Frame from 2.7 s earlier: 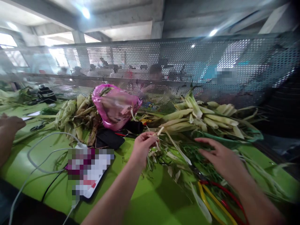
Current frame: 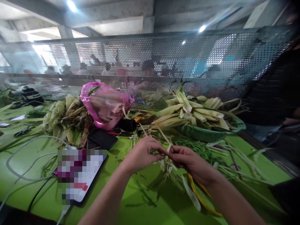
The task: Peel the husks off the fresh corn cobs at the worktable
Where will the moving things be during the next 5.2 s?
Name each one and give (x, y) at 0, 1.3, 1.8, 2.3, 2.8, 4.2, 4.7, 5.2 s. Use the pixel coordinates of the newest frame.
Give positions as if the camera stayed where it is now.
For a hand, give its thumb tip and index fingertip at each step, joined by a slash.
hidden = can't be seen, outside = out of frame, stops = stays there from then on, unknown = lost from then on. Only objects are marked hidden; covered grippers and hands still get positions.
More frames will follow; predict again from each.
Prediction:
left hand: (166, 155)/(171, 154) (165, 154)/(167, 146) (172, 152)/(168, 152) (165, 151)/(163, 151) (166, 154)/(165, 153) (162, 156)/(159, 152) unknown
right hand: (168, 154)/(171, 158) (169, 152)/(171, 155) (168, 152)/(171, 156) (167, 154)/(168, 155) (166, 150)/(168, 155) (116, 186)/(105, 187) unknown

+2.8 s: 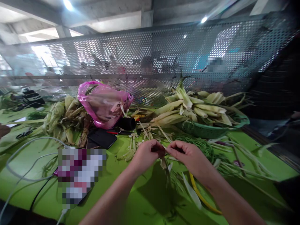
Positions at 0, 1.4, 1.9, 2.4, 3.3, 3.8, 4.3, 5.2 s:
right hand: (164, 148)/(167, 153) (113, 186)/(102, 187) unknown

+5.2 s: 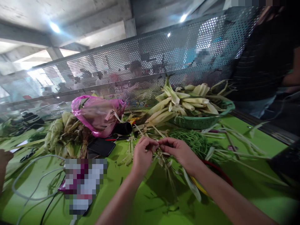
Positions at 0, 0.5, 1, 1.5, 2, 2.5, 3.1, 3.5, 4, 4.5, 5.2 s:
left hand: (155, 145)/(158, 145) (157, 145)/(158, 145) (156, 147)/(157, 146) (156, 148)/(157, 147) (156, 148)/(157, 147) (158, 149)/(158, 147) (154, 146)/(153, 147) (154, 145)/(152, 148) (153, 146)/(152, 149) (155, 144)/(152, 146) (157, 148)/(158, 147)
right hand: (159, 147)/(157, 144) (160, 148)/(161, 146) (167, 147)/(166, 146) (163, 146)/(160, 141) (160, 148)/(160, 145) (159, 144)/(160, 143) (167, 144)/(163, 143) (165, 140)/(167, 144) (166, 140)/(168, 143) (161, 141)/(163, 145) (159, 142)/(161, 147)

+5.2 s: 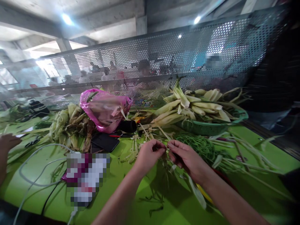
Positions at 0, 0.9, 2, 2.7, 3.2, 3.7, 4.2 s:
small knotted bundle of corn husk strips: (166, 153) (171, 157) (166, 156) (167, 154) stops
left hand: (164, 150)/(164, 149) (167, 157)/(171, 158) (168, 152)/(165, 155) (166, 154)/(167, 154) (163, 146)/(162, 147) (165, 148)/(164, 147) (161, 152)/(166, 147)
right hand: (167, 144)/(168, 149) (173, 140)/(174, 139) (165, 148)/(165, 146) (168, 147)/(169, 149) (166, 148)/(166, 146) (169, 148)/(168, 150) (168, 148)/(168, 150)

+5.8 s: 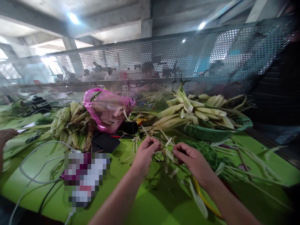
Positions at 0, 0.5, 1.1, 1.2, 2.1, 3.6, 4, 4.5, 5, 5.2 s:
small knotted bundle of corn husk strips: (166, 153) (168, 154) (166, 153) (168, 154) (170, 151) (165, 150) (157, 145) (156, 144) (158, 146) (158, 148)
scissors with red and yellow handles: (201, 185) (201, 185) (201, 185) (201, 185) (201, 185) (201, 185) (203, 185) (233, 191) (227, 187) (215, 171)
left hand: (161, 142)/(158, 145) (161, 141)/(158, 144) (169, 147)/(165, 149) (169, 147)/(166, 147) (169, 150)/(171, 149) (163, 147)/(164, 148) (157, 142)/(156, 143) (156, 141)/(155, 143) (157, 143)/(155, 145) (157, 146)/(157, 146)
right hand: (171, 150)/(173, 154) (179, 146)/(183, 153) (166, 153)/(166, 150) (168, 151)/(169, 152) (175, 148)/(174, 150) (165, 152)/(166, 153) (215, 192)/(210, 183) (238, 196)/(222, 180) (218, 194)/(215, 167) (212, 175)/(212, 161)

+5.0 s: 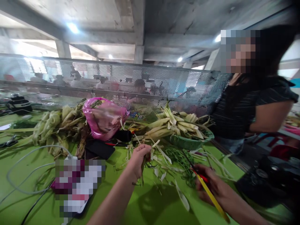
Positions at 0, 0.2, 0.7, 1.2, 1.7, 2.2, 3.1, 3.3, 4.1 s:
small knotted bundle of corn husk strips: (153, 150) (153, 152) (155, 153) (156, 153) (157, 154) (156, 153) (152, 147) (153, 149) (161, 154)
scissors with red and yellow handles: (201, 179) (193, 168) (187, 163) (186, 163) (183, 165) (180, 167) (184, 167) (177, 175) (178, 177)
left hand: (152, 147)/(151, 150) (152, 150)/(152, 151) (154, 151)/(153, 152) (155, 151)/(154, 153) (158, 153)/(156, 155) (156, 151)/(155, 152) (152, 144)/(152, 146) (151, 149)/(153, 146) (160, 149)/(159, 157)
right hand: (196, 186)/(193, 166) (191, 173)/(191, 163) (191, 166)/(185, 157) (190, 166)/(184, 158) (186, 169)/(181, 158) (183, 171)/(178, 160) (184, 173)/(182, 164) (181, 177)/(176, 169) (164, 150)/(164, 153)

